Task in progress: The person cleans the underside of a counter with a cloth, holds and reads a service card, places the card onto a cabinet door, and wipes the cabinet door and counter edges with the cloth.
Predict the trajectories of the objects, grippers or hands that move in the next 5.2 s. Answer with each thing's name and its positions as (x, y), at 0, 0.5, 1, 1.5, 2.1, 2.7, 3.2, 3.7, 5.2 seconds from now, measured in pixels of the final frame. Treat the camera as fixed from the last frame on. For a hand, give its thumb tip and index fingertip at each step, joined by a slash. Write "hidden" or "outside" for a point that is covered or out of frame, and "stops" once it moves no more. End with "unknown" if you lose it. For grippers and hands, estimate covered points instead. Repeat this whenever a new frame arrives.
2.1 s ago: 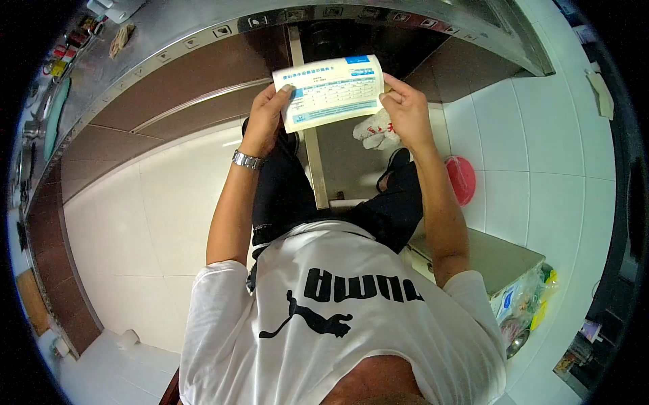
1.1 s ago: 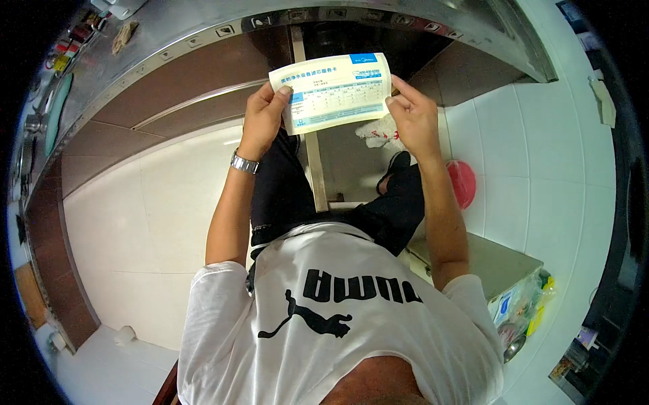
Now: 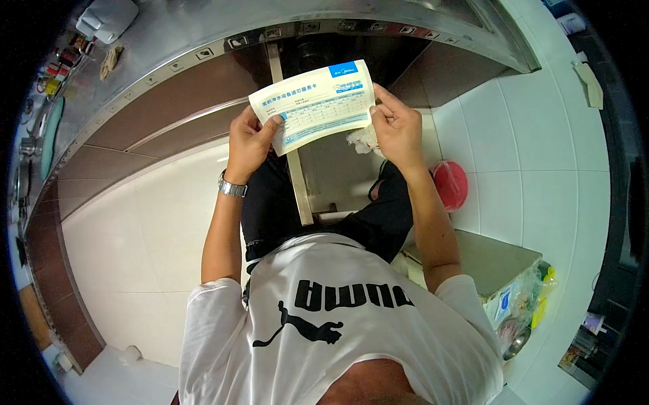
white and blue service card: (314, 105) (315, 108) (314, 109) (316, 106) (309, 107) (355, 86) (347, 88) stops
left hand: (279, 118)/(277, 106) (280, 116)/(277, 107) (280, 120)/(282, 109) (278, 116)/(282, 113) (278, 112)/(281, 109) (294, 104)/(270, 95) (284, 85)/(296, 103) (282, 81)/(297, 96) (279, 73)/(297, 88)
right hand: (375, 109)/(373, 87) (373, 108)/(371, 85) (373, 109)/(372, 88) (374, 110)/(374, 90) (323, 155)/(327, 116) (389, 101)/(381, 107) (380, 104)/(374, 109) (374, 104)/(368, 107) (370, 106)/(365, 108)

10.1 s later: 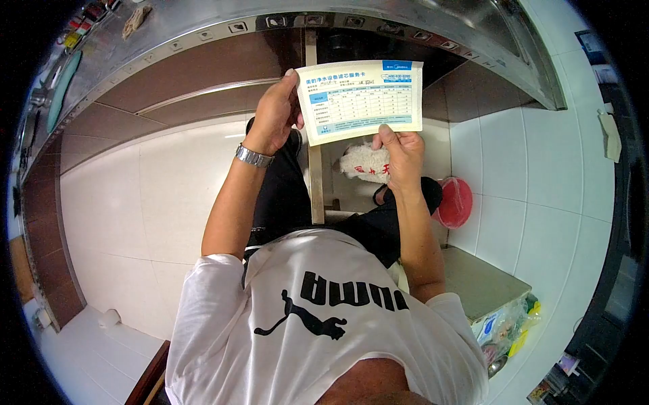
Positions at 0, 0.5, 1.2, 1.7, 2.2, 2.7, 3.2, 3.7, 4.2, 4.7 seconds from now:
white and blue service card: (361, 100) (360, 101) (360, 101) (352, 89) (357, 85) (323, 77) (327, 78) (335, 77) stops
white cloth with red print: (365, 163) (365, 164) (365, 163) (367, 164) (352, 175) (321, 138) (326, 161) (332, 186) (329, 208) (447, 95)
left hand: (292, 71)/(309, 90) (291, 72)/(312, 90) (300, 95)/(313, 97) (302, 95)/(309, 97) (292, 89)/(299, 88) (264, 84)/(273, 85) (269, 86)/(278, 83) (274, 84)/(278, 79) (277, 83)/(285, 82) (276, 87)/(283, 86)
right hand: (382, 126)/(378, 126) (383, 124)/(377, 125) (384, 124)/(377, 125) (389, 124)/(381, 123) (351, 217)/(344, 200) (318, 147)/(317, 131) (321, 97)/(321, 76) (333, 213)/(326, 194) (336, 229)/(327, 213) (474, 88)/(480, 75)

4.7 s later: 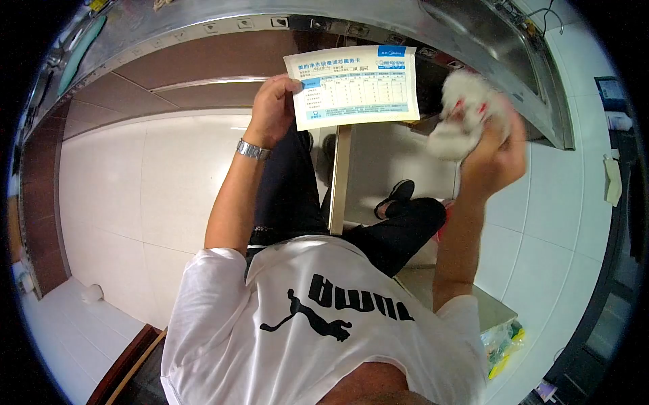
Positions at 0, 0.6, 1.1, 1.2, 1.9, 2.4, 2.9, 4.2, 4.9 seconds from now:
white and blue service card: (354, 86) (353, 87) (396, 89) (394, 91) (351, 90) (340, 96) (332, 97) (318, 103) (318, 98)
white cloth with red print: (464, 113) (378, 9) stops
left hand: (296, 83)/(303, 83) (299, 82)/(309, 85) (323, 59)/(320, 42) (316, 21)/(308, 7) outside outside outside outside outside
right hand: (492, 110)/(499, 98) (421, 63)/(436, 57) (447, 86)/(433, 86) (444, 87)/(433, 94) (383, 69)/(373, 76) (367, 69)/(358, 76) (352, 69)/(353, 82) (336, 74)/(340, 77) (342, 71)/(345, 68)

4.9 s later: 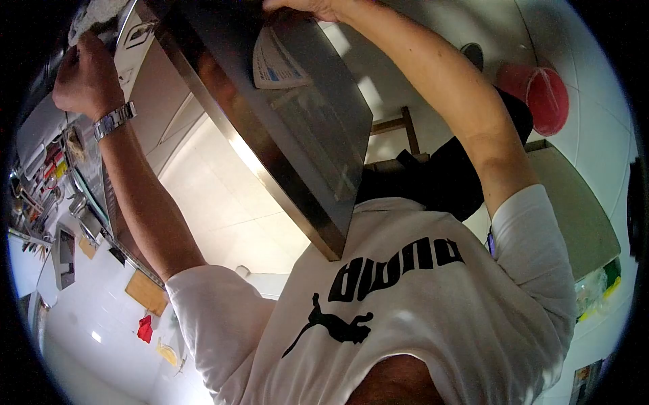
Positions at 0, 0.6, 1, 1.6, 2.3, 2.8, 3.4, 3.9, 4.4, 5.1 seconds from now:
white and blue service card: (276, 55) (279, 56) (281, 56) (277, 53) (255, 39) (264, 26) (257, 41) (249, 47) (246, 45) (262, 30)
right hand: (264, 8)/outside (270, 13)/outside (272, 13)/(277, 11) (250, 15)/outside (253, 61)/(268, 61) (250, 58)/(269, 55) (267, 75)/(281, 66) (262, 83)/(285, 90) (275, 92)/(281, 75) (275, 49)/(291, 38)

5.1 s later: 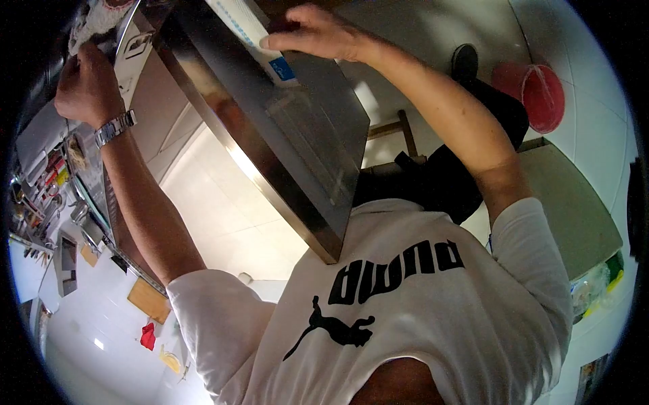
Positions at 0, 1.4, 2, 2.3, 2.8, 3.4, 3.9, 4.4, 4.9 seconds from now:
white and blue service card: (253, 36) (243, 52) (265, 59) (272, 54) (279, 51) (279, 59) (278, 47) (279, 58) (280, 61)
left hand: (84, 47)/(86, 54) (86, 48)/(86, 55) (84, 46)/(88, 55) (227, 63)/(227, 38) (253, 83)/(247, 69) (254, 82)/(244, 76) (257, 83)/(244, 82) (263, 98)/(247, 92) (281, 95)/(252, 91)
right hand: (266, 55)/(283, 44) (278, 75)/(263, 64) (299, 78)/(288, 71) (303, 81)/(302, 79) (308, 81)/(304, 76) (306, 69)/(293, 61) (294, 102)/(285, 94) (296, 71)/(291, 67) (287, 70)/(288, 69)

